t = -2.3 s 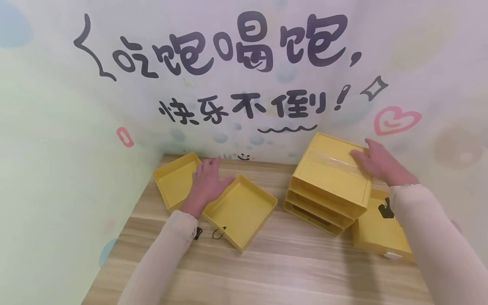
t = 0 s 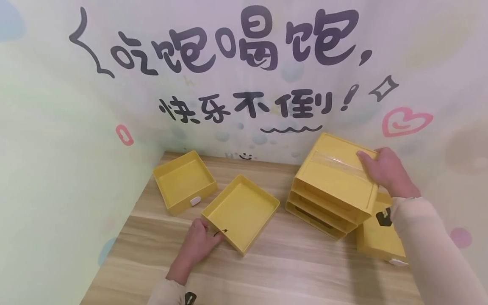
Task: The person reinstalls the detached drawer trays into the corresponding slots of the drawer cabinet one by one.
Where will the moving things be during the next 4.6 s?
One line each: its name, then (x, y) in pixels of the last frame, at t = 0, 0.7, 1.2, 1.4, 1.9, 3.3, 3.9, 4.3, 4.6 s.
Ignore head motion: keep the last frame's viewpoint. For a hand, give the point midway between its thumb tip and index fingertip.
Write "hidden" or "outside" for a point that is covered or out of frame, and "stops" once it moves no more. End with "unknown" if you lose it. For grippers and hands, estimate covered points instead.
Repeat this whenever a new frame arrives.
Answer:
yellow drawer tray with black loop handle: (241, 213) (241, 214) (241, 213) (241, 213) (241, 213) (254, 213) (263, 215) (269, 218) (274, 220)
yellow drawer cabinet: (332, 183) (330, 180) (329, 178) (329, 177) stops
left hand: (216, 231) (218, 232) (219, 233) (221, 236) (222, 237) (231, 236) (239, 236) (243, 239) (246, 238)
right hand: (362, 158) (363, 157) (369, 154) (368, 155) (370, 156) (371, 158) (373, 159) stops

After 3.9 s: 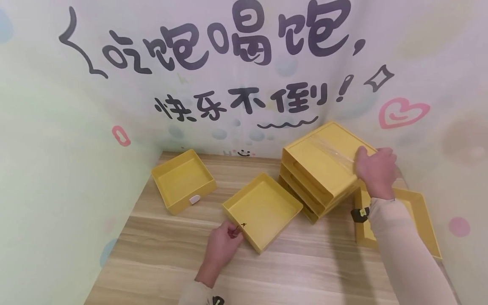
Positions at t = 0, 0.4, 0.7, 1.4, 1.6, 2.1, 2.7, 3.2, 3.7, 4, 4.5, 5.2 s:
yellow drawer tray with black loop handle: (262, 211) (268, 213) (274, 215) (273, 215) (273, 215) (277, 213) (280, 210) (282, 208) (280, 209) (278, 207) (279, 202) (280, 198)
left hand: (239, 233) (244, 235) (246, 234) (246, 234) (246, 233) (248, 231) (251, 224) (253, 220) (253, 218) (252, 215) (254, 209) (258, 204)
right hand: (370, 151) (371, 152) (372, 152) (372, 153) (372, 153) (371, 153) (372, 153) (365, 145) (363, 154) (361, 155) stops

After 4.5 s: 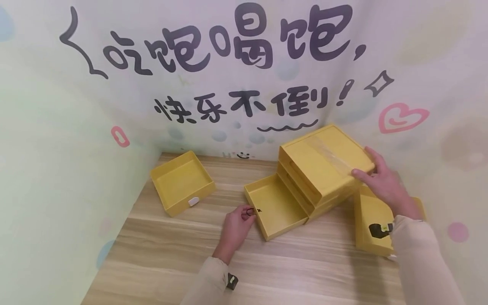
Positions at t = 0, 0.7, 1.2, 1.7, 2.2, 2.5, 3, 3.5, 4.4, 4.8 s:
yellow drawer tray with black loop handle: (278, 205) (280, 201) (280, 199) (279, 198) (279, 198) (280, 198) (282, 196) stops
left hand: (253, 212) (258, 207) (258, 204) (258, 201) (263, 199) (265, 199) (271, 197) (274, 195) (281, 194) (281, 193)

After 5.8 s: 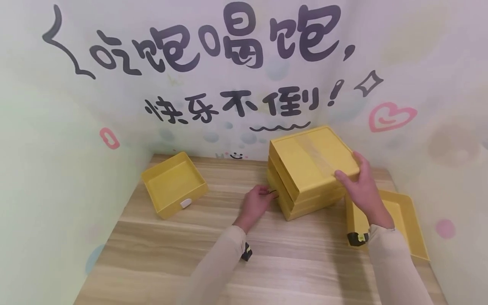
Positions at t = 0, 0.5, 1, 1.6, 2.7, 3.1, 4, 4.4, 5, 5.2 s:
left hand: (270, 190) (246, 192) (220, 195) (201, 201) (189, 204) (189, 201) (187, 205) (184, 204) stops

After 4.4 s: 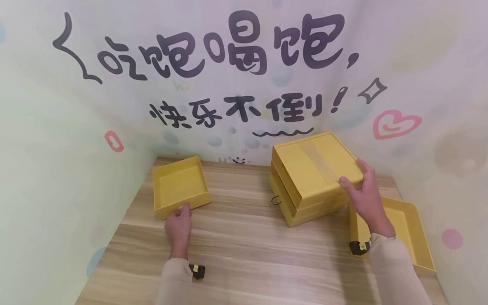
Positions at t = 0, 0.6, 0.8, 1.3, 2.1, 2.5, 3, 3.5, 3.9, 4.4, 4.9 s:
yellow drawer tray with white handle: (181, 186) (184, 185) (186, 185) (190, 182) (200, 181) (206, 182) (212, 182) (221, 183) (229, 184) (234, 186) (236, 187)
left hand: (186, 207) (185, 207) (185, 207) (186, 204) (191, 203) (194, 204) (197, 207) (202, 205) (207, 206) (210, 207) (211, 206)

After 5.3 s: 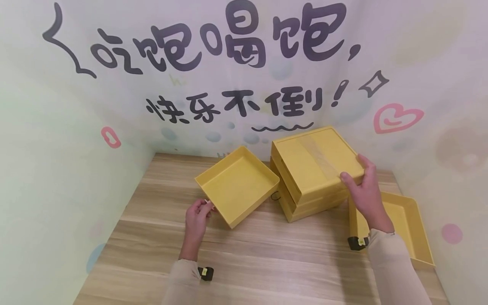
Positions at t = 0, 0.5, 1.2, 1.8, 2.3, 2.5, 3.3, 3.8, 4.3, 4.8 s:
yellow drawer tray with white handle: (238, 186) (241, 188) (244, 191) (250, 194) (253, 193) (255, 193) (258, 195) (260, 194) stops
left hand: (211, 204) (213, 207) (216, 208) (220, 209) (224, 206) (225, 205) (226, 208) (229, 201) (231, 200) (234, 202)

